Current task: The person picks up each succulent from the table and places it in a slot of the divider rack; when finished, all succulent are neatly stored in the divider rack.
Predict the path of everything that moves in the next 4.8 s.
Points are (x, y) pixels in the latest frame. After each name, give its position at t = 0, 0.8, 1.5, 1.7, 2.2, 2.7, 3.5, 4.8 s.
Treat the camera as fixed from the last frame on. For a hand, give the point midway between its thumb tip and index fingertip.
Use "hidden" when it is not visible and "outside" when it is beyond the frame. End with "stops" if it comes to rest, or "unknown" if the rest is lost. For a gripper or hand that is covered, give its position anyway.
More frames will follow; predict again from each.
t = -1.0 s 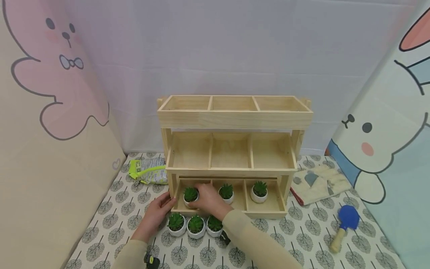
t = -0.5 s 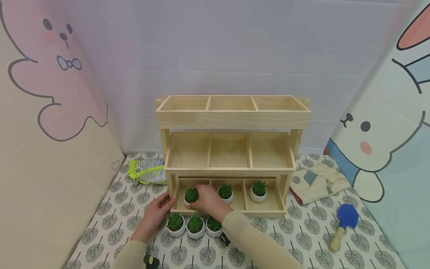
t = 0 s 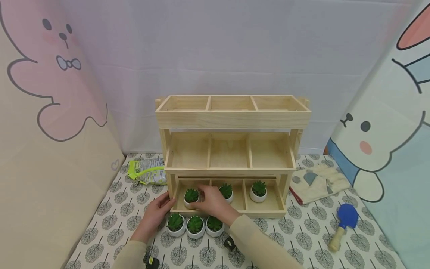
right hand: (190, 198) (200, 201) (210, 212) (214, 216) (218, 222) (216, 224) (210, 229) (214, 226)

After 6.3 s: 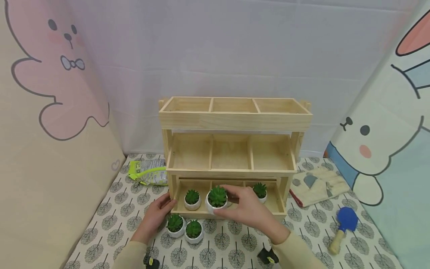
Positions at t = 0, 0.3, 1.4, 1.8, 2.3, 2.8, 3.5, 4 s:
small succulent in white pot: (217, 200) (212, 190) (193, 154) (187, 153) (182, 153) (184, 156) stops
right hand: (214, 200) (208, 190) (190, 156) (183, 157) (177, 157) (180, 156) (182, 160) (188, 162)

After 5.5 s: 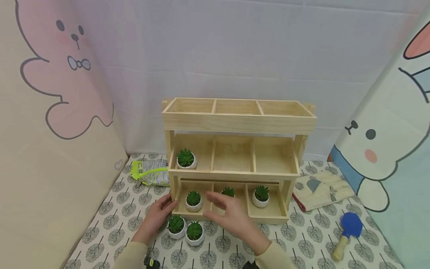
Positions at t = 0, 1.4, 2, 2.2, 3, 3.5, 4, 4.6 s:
small succulent in white pot: (194, 234) (194, 234) (194, 233) (195, 233) (195, 233) (198, 233) (201, 233) (204, 228)
right hand: (204, 203) (195, 232) (190, 232) (189, 232) (189, 233) (193, 234) (195, 233) (198, 229)

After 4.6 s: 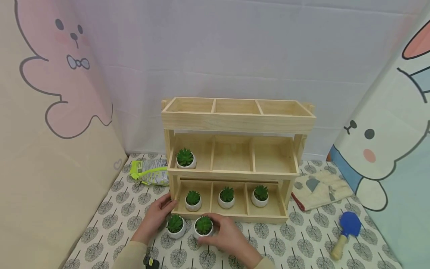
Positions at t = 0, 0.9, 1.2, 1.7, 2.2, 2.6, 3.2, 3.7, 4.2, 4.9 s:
small succulent in white pot: (204, 228) (211, 216) (215, 210) (221, 199) (225, 184) (228, 171) (231, 156) stops
right hand: (198, 228) (206, 217) (211, 210) (217, 198) (221, 185) (223, 173) (227, 158) stops

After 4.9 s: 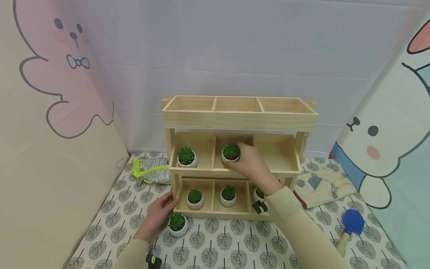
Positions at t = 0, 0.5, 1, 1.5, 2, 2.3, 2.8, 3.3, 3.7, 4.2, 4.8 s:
right hand: (227, 155) (229, 154) (234, 156) (235, 160) (238, 169) (240, 176) (229, 192) (222, 201) (214, 210) (204, 219) (193, 225)

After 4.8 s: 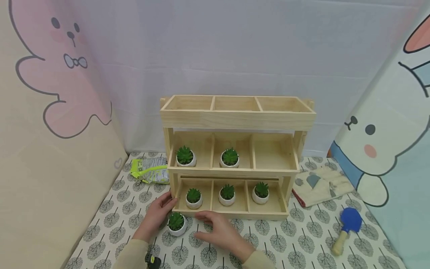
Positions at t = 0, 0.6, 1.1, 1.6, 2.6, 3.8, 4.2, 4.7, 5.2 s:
small succulent in white pot: (177, 223) (177, 223) (175, 224) (173, 226) (175, 229) (208, 227) (221, 224) (238, 212) (252, 196)
right hand: (192, 225) (183, 226) (178, 225) (172, 227) (170, 230) (201, 227) (215, 224) (233, 211) (247, 195)

